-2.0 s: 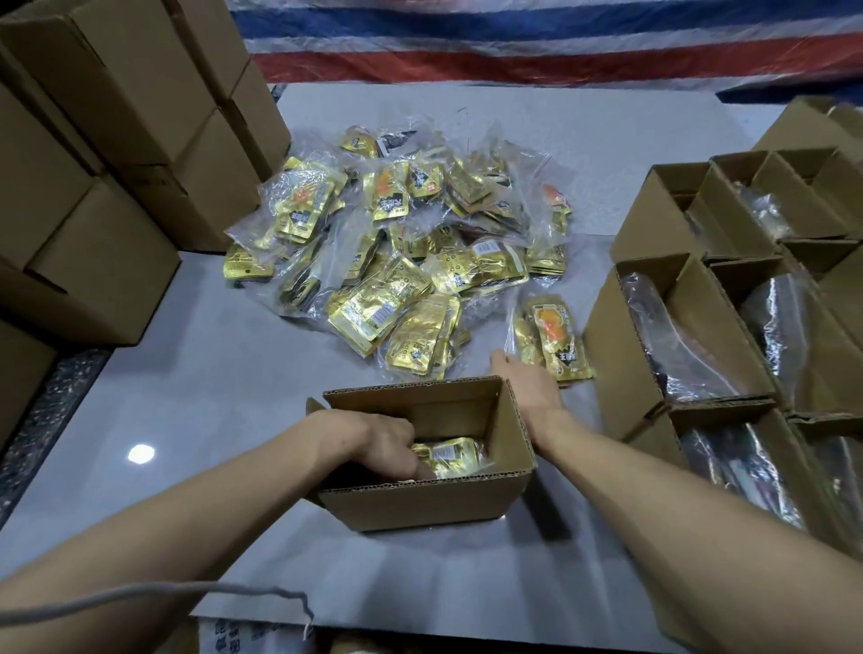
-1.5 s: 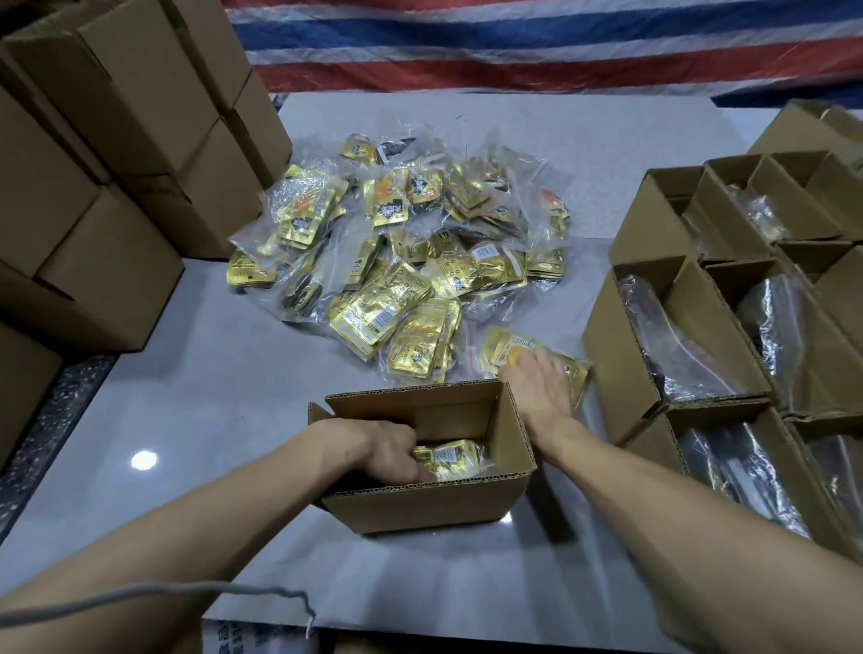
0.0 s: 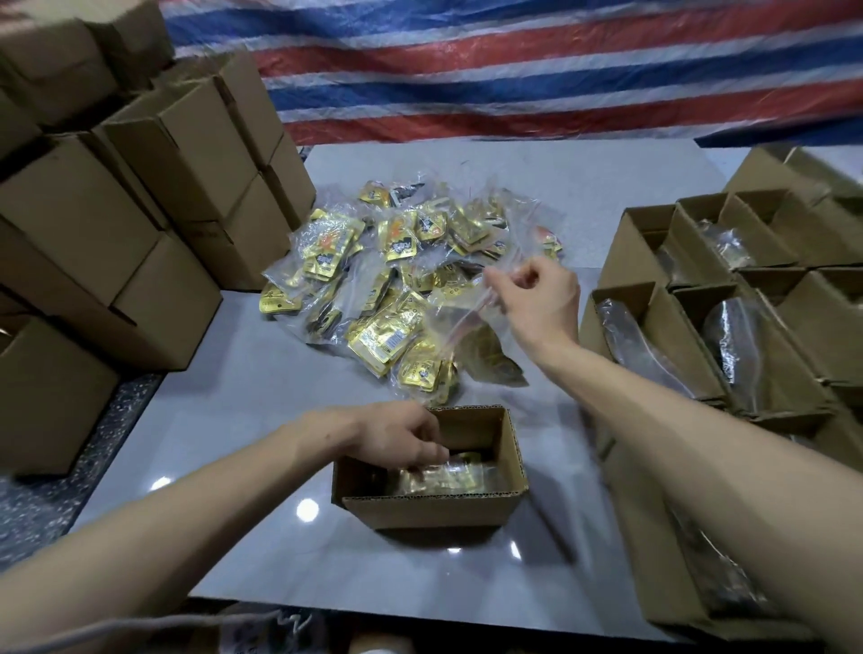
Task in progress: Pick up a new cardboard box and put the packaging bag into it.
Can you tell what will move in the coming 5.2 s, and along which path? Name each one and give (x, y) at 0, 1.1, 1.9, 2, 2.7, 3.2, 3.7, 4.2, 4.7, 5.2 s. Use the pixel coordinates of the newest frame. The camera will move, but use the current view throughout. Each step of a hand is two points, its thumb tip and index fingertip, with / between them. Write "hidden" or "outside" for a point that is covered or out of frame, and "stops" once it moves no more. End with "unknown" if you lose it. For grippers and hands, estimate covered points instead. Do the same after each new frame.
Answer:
small open cardboard box: (430, 469) (430, 469) (430, 469) (430, 469) (430, 469) (430, 469) (430, 469) (427, 462) (424, 456) (467, 454)
clear zip bag of gold packets: (442, 477) (417, 510) hidden hidden hidden hidden hidden hidden hidden hidden
clear zip bag of gold packets: (480, 330) (419, 320) (414, 430) (418, 430) (432, 459) (426, 465) (425, 467) (426, 479) (430, 471) (454, 463)
left hand: (449, 449)/(435, 457) (322, 239)/(335, 263) (369, 355)/(373, 373) (378, 367)/(384, 379) (400, 431)/(397, 454) (400, 433)/(386, 454) (390, 439)/(381, 460) (401, 448)/(392, 450) (436, 537)/(422, 477) (424, 496)/(448, 446)
right hand: (490, 268)/(512, 295) (454, 197)/(485, 238) (469, 378)/(470, 382) (471, 389)/(469, 390) (469, 434)/(459, 441) (460, 439)/(453, 442) (457, 448)/(453, 432) (423, 550)/(464, 505) (436, 519)/(463, 502) (457, 506)/(462, 497)

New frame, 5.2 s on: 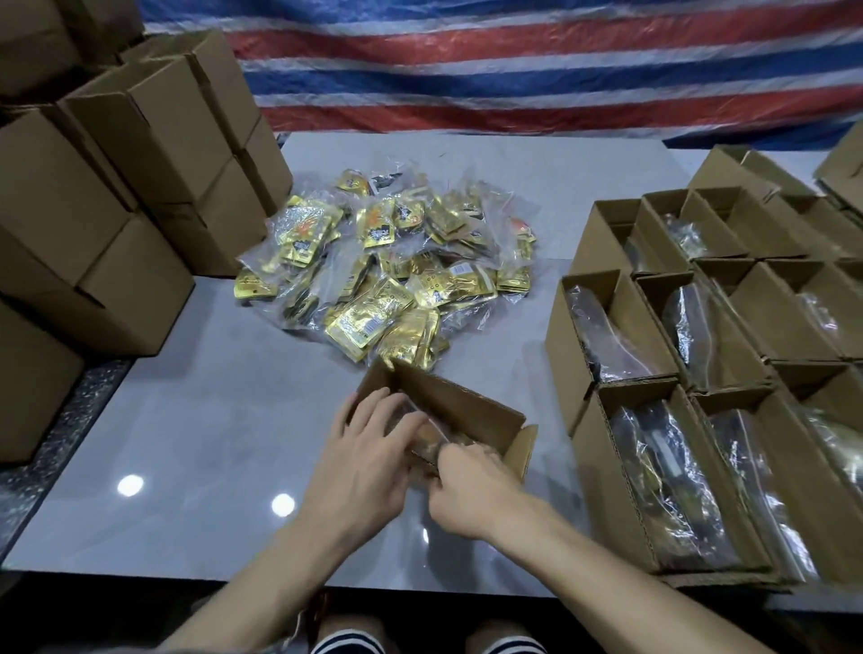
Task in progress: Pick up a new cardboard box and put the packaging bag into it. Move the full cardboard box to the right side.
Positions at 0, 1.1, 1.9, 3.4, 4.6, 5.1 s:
small open cardboard box: (442, 434) (462, 396) (542, 188) (566, 245) (558, 259) (558, 259)
clear zip bag of gold packets: (429, 438) (456, 400) (531, 177) (566, 243) stops
clear zip bag of gold packets with barcode: (449, 285) (449, 285) (449, 285) (432, 296) (416, 315) (438, 308)
left hand: (400, 470)/(423, 422) (430, 387)/(425, 403) (519, 204)/(537, 208) (525, 299)/(526, 262) (518, 293)/(507, 281) (354, 285)/(373, 274)
right hand: (431, 479)/(437, 472) (520, 387)/(520, 394) (587, 186)/(581, 177) (612, 248)/(610, 238) (604, 257)/(606, 227) (477, 273)/(464, 261)

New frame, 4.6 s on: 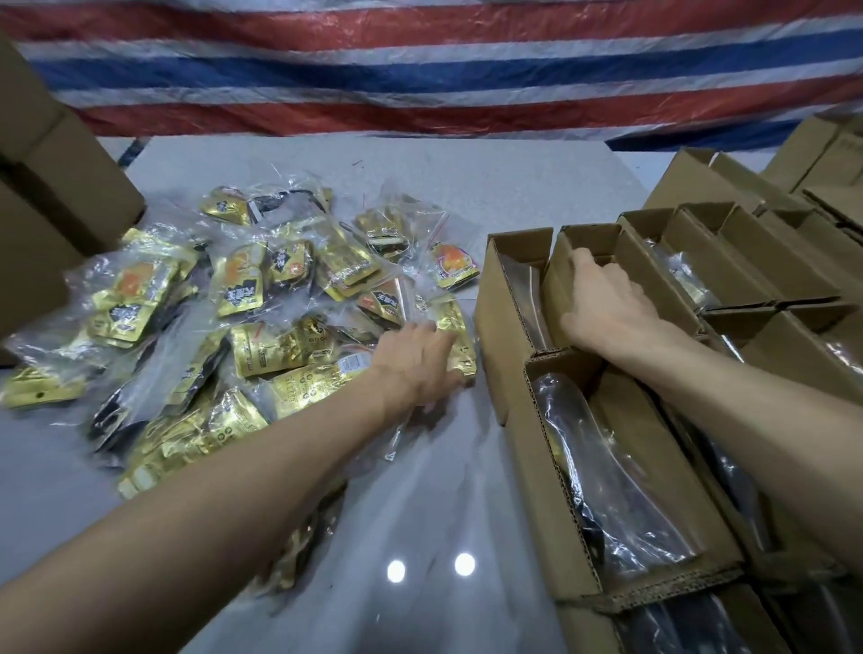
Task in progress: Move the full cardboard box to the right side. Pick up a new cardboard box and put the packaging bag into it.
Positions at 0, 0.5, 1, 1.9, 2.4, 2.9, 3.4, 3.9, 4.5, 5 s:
small open cardboard box: outside outside outside outside outside (117, 647) outside outside (291, 646) (304, 641)
clear zip bag of gold packets: (189, 438) (189, 438) (189, 438) (189, 438) (189, 438) (189, 438) (189, 438) (189, 438) (189, 438) (188, 465)
left hand: (461, 366)/(445, 344) (152, 423)/(198, 391) outside outside unknown
right hand: (580, 315)/(578, 269) (385, 378)/(364, 353) (185, 454)/(143, 444) (203, 463)/(152, 478) (227, 446)/(174, 453) (260, 421)/(283, 375) (435, 567)/(420, 556) (430, 570)/(419, 557) (355, 502)/(357, 445) (198, 486)/(159, 459)

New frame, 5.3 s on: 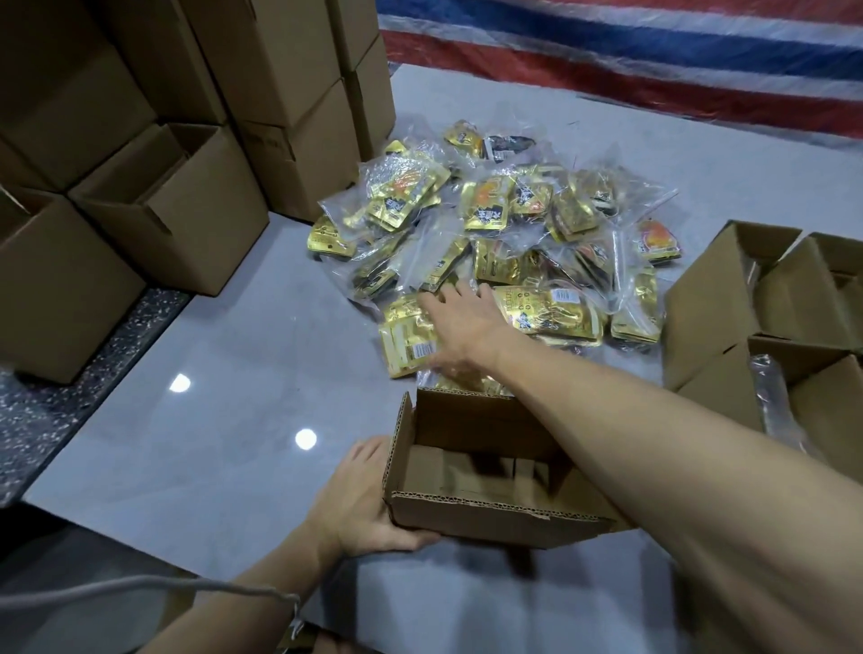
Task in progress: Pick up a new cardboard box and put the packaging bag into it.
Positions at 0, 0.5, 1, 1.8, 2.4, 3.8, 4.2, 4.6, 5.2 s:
clear zip bag of gold packets: (421, 332) (432, 321) (474, 279) (504, 287) (566, 279) (635, 443) (613, 429) (541, 465) (528, 448)
left hand: (439, 532)/(427, 479) (440, 534)/(427, 456) (441, 540)/(428, 454) (410, 284)/(416, 285) (596, 137)/(556, 153) (565, 268)/(483, 287) (559, 230)/(469, 255) (480, 368)/(445, 372) (477, 374)/(458, 373)
right hand: (424, 364)/(423, 300) (468, 342)/(440, 321) (516, 292)/(505, 274) (555, 300)/(553, 266) (590, 199)/(592, 179) (855, 300)/(792, 304) (828, 274)/(757, 280) (645, 368)/(643, 379) (630, 409)/(632, 426)

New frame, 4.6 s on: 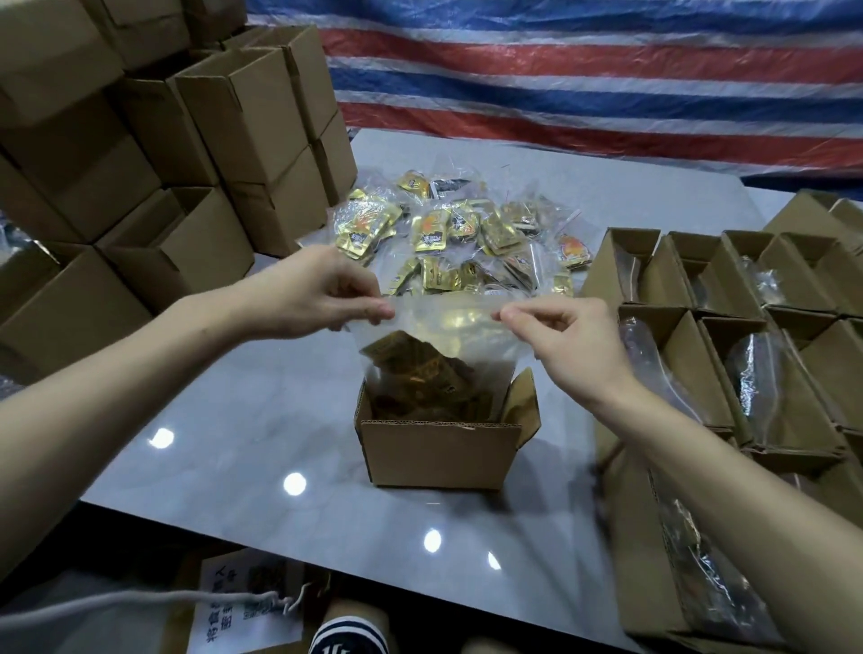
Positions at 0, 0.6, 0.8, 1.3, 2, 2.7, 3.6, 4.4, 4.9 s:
small open cardboard box: (442, 432) (442, 432) (442, 432) (442, 432) (442, 432) (442, 432) (458, 432) stops
clear zip bag of gold packets: (438, 364) (446, 376) (455, 383) (454, 400) (455, 427) (418, 429) (456, 448) stops
clear zip bag of gold packets: (430, 345) (430, 345) (430, 345) (430, 345) (430, 345) (430, 345) (430, 345) (420, 348) (444, 310)
left hand: (395, 307)/(380, 321) (410, 333)/(398, 335) (411, 361)/(399, 364) (418, 399)/(404, 402) (419, 416)/(416, 399) (404, 380)/(397, 353) (401, 482)/(395, 425) (399, 498)/(400, 418) (402, 475)/(391, 414)
right hand: (504, 308)/(496, 310) (517, 349)/(516, 357) (518, 360)/(510, 366) (520, 396)/(506, 404) (491, 401)/(483, 405) (451, 429)/(464, 420) (438, 345)/(438, 355) (429, 349)/(437, 348) (455, 295)/(466, 283)

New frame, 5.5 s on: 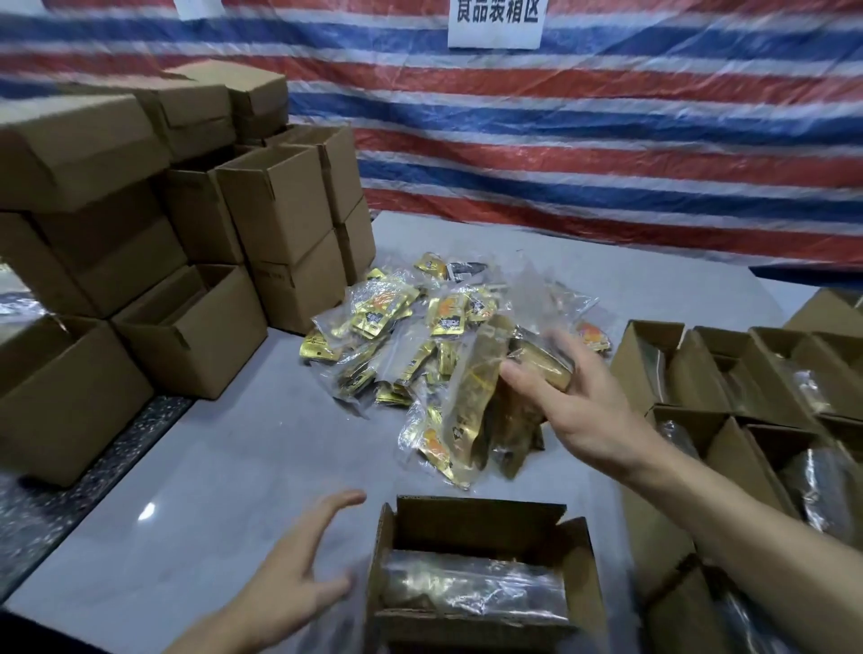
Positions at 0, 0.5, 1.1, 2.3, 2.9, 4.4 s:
clear zip bag of gold packets: (502, 391) (483, 442) (478, 512) (493, 557) (490, 542) (471, 542)
left hand: (371, 578)/(371, 491) (508, 532)/(459, 444) (459, 496)/(482, 481) (449, 551)/(447, 544) (452, 557)/(474, 521) (419, 519)/(442, 522)
right hand: (502, 368)/(506, 342) (458, 474)/(483, 419) (538, 493)/(490, 450) (580, 519)/(573, 529) (535, 570)/(525, 539) (533, 550)/(515, 544)

